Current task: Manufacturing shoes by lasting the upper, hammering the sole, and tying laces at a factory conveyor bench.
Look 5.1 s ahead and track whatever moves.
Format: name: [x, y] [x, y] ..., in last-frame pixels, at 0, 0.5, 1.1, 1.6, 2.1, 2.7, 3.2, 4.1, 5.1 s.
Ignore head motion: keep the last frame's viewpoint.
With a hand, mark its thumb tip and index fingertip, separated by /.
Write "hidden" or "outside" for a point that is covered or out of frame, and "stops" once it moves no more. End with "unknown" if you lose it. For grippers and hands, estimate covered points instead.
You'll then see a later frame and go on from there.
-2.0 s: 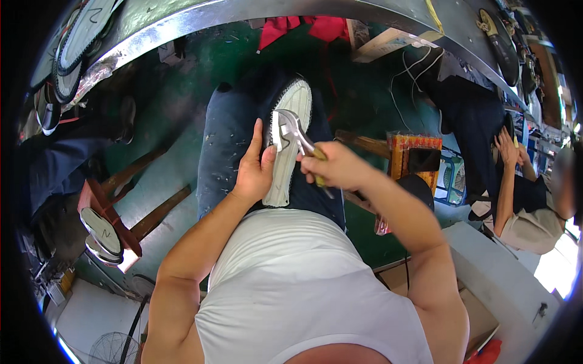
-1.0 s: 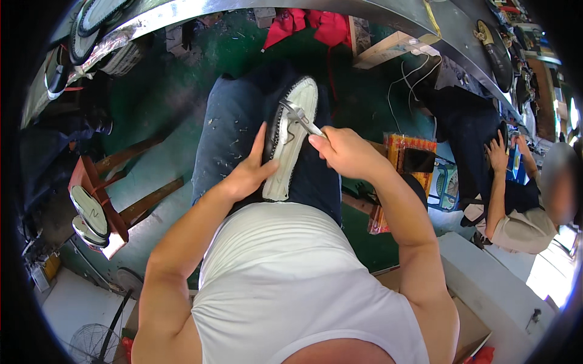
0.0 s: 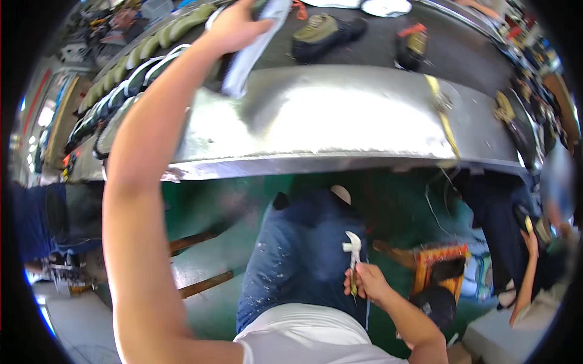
metal lasting pliers: [353, 259] [353, 263] [356, 260] [357, 257] [338, 280] [336, 256] [345, 247] [335, 239] [334, 271]
black shoe with white insole marked 2: [255, 41] [262, 27] [273, 37] stops
black shoe with white insole marked 2: [164, 104] [164, 104] [164, 104] [182, 118] [298, 271] [309, 271] [319, 256] [311, 288] [326, 262]
left hand: [266, 19]/outside [248, 42]/[237, 29] [249, 45]/[248, 34] [191, 71]/[196, 70] [296, 261]/[289, 218] [302, 243]/[309, 221] [319, 218]/[321, 203] [308, 307]/[311, 250] [307, 255]/[316, 242]
right hand: [358, 263]/[347, 275] [360, 266]/[347, 280] [361, 263]/[349, 278] [362, 260]/[349, 274] [335, 305]/[334, 292] [333, 275]/[335, 267] [347, 270]/[348, 270] [330, 270]/[328, 257] [340, 288]/[346, 282]

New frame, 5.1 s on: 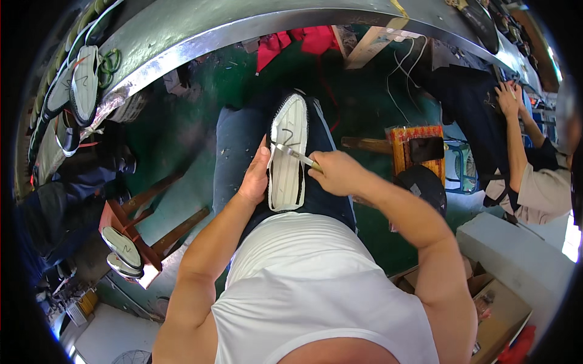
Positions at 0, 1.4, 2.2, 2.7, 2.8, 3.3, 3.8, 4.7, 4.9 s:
metal lasting pliers: [300, 157] [295, 135] [346, 138] [324, 155] [313, 162] [304, 173] [301, 153] [304, 155] [329, 139]
black shoe with white insole marked 2: [289, 152] [290, 154] [273, 161] [287, 156] [287, 157] [285, 158] [285, 149] [284, 152] [264, 144]
left hand: [264, 145]/[273, 135] [282, 174]/[263, 145] [186, 139]/[237, 115] [287, 149]/[264, 133] [285, 149]/[266, 136] [270, 186]/[270, 145] [261, 151]/[259, 141] [284, 175]/[260, 146] [255, 167]/[242, 135]
right hand: [311, 174]/[316, 168] [304, 149]/[316, 153] [349, 140]/[337, 151] [322, 179]/[325, 167] [319, 182]/[323, 170] [325, 185]/[316, 160] [323, 169]/[317, 146] [311, 169]/[322, 167] [329, 149]/[324, 157]

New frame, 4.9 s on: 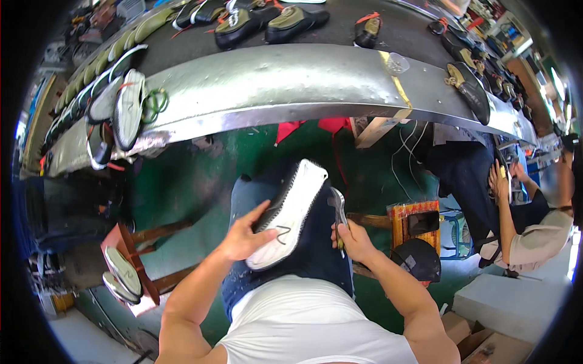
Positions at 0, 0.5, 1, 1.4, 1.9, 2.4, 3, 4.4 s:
metal lasting pliers: [340, 216] [333, 214] [340, 209] [328, 206] [339, 212] [328, 218] [305, 234] [318, 234]
black shoe with white insole marked 2: [287, 215] [343, 12] [336, 24] stops
black shoe with white insole marked 2: [128, 108] [128, 108] [128, 108] [129, 99] [270, 199] [291, 224] [280, 230] [294, 223]
left hand: [276, 233]/[267, 202] [348, 17]/outside [218, 58]/[214, 38] [125, 104]/[122, 118] [263, 223]/[237, 188] [303, 182]/[301, 175] [268, 206]/[274, 180] [272, 239]/[276, 204]
right hand: [339, 224]/[333, 231] [334, 221]/[327, 229] [343, 214]/[334, 224] [332, 211]/[325, 221] [339, 215]/[333, 223] [325, 235]/[323, 232] [313, 255]/[300, 258] [331, 255]/[327, 246]

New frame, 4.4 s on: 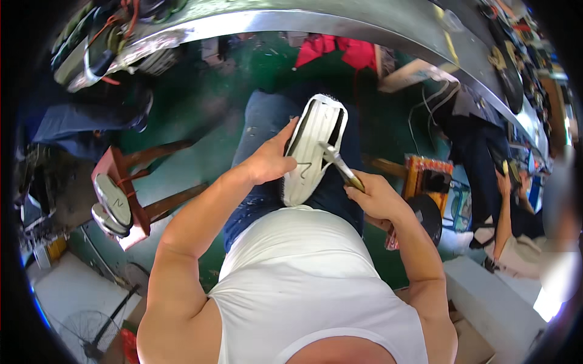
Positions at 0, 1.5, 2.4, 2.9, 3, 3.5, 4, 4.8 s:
metal lasting pliers: [341, 166] [365, 146] [338, 157] [333, 152] [338, 150] [351, 152] [337, 130] [338, 157]
left hand: [288, 164]/[297, 126] [300, 188]/[286, 144] [309, 162]/[306, 154] [314, 155]/[298, 122] [311, 153]/[293, 125] [315, 151]/[321, 125] [309, 172]/[297, 136] [307, 173]/[300, 138]
right hand: [351, 191]/[346, 181] [362, 159]/[357, 165] [356, 178]/[365, 179] [353, 166]/[352, 154] [353, 156]/[352, 148] [354, 164]/[349, 170] [343, 144]/[354, 149] [343, 175]/[351, 181]

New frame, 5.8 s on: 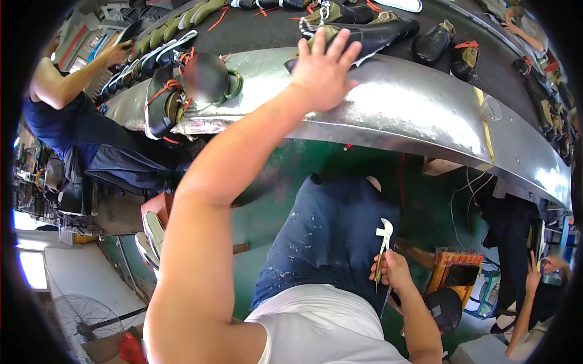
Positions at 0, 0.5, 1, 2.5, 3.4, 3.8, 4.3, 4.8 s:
metal lasting pliers: [383, 246] [376, 245] [377, 245] [367, 261] [359, 229] [360, 212] [390, 240] [363, 262]
black shoe with white insole marked 2: [357, 43] [363, 68] [344, 79] [344, 79] [344, 79] hidden hidden hidden
black shoe with red laces marked 5: [202, 77] [202, 77] [186, 76] [347, 253] [326, 253] [326, 246] [352, 251] [357, 250]
left hand: [346, 71]/[350, 42] [356, 122]/[362, 109] [203, 71]/[175, 61] [342, 233]/[352, 200] [321, 223]/[329, 195] [308, 228]/[318, 205] [333, 253]/[350, 232] [335, 270]/[336, 235]
right hand: [390, 248]/[377, 258] [382, 246]/[370, 258] [383, 246]/[369, 258] [365, 288]/[353, 277] [357, 260]/[362, 250] [340, 234]/[356, 229] [374, 262]/[379, 252] [386, 271]/[384, 251]

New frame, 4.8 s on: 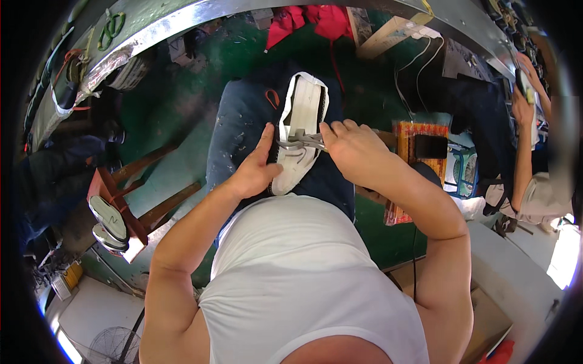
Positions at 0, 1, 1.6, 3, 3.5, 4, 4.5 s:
metal lasting pliers: [307, 141] [321, 105] [305, 129] [300, 146] [310, 132] [308, 95] [305, 115]
left hand: [280, 164]/[269, 125] [286, 137]/[284, 107] [283, 167]/[262, 122] [277, 129]/[273, 112] [284, 129]/[275, 96] [285, 135]/[290, 108] [286, 172]/[267, 128]
right hand: [339, 145]/[328, 123] [329, 125]/[337, 121] [314, 143]/[326, 142] [307, 167]/[315, 161] [307, 148]/[308, 155] [317, 114]/[331, 133] [317, 139]/[322, 135]

